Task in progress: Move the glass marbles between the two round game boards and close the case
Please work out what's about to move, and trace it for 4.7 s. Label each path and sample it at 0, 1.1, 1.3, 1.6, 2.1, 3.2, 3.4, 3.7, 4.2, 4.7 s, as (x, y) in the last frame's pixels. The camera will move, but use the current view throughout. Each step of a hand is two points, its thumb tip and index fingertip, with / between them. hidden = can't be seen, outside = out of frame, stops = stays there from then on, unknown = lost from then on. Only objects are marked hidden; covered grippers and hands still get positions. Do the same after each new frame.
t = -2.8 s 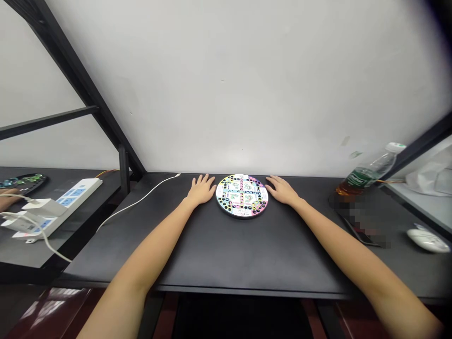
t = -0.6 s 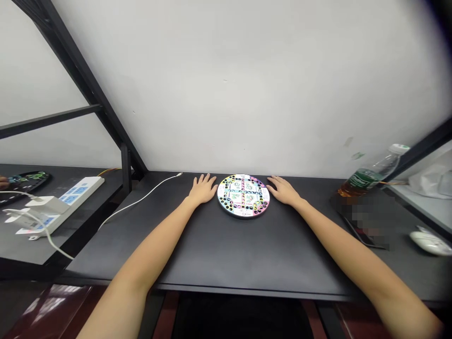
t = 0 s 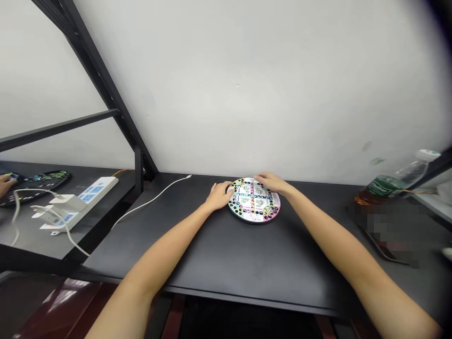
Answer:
round lid with white ludo board and black underside: (254, 200) (268, 203) (285, 189) (301, 184) (298, 202) (297, 198) stops
left hand: (233, 189)/(234, 184) (233, 190)/(237, 189) (232, 193)/(237, 188) (227, 192)/(235, 187) (216, 186)/(224, 181) (225, 193)/(230, 189) (226, 192)/(227, 191) stops
right hand: (254, 177)/(253, 182) (248, 161)/(256, 171) (283, 143)/(295, 157) (320, 156)/(336, 169) (294, 186)/(300, 190) (247, 213)/(252, 209) (253, 215)/(254, 210) (252, 209)/(257, 209) (252, 204)/(255, 208) (252, 206)/(255, 212)

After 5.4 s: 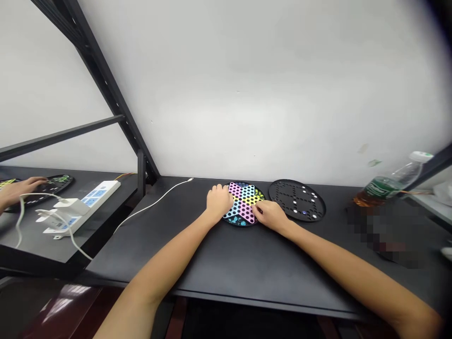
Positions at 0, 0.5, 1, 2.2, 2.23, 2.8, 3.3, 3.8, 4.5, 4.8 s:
handful of red glass marbles: hidden hidden (280, 195) hidden hidden hidden (283, 197) (292, 193) (301, 188) (307, 188)
left hand: (228, 194)/(226, 193) (229, 193)/(226, 193) (235, 195)/(235, 195) (238, 198)/(239, 192) stops
right hand: (252, 206)/(257, 214) (251, 205)/(257, 214) (272, 186)/(277, 190) (255, 208)/(261, 216) (255, 208)/(261, 217) (256, 205)/(261, 216) (272, 185)/(277, 191) (258, 207)/(258, 210) (290, 178)/(292, 183) (295, 182)/(299, 183)

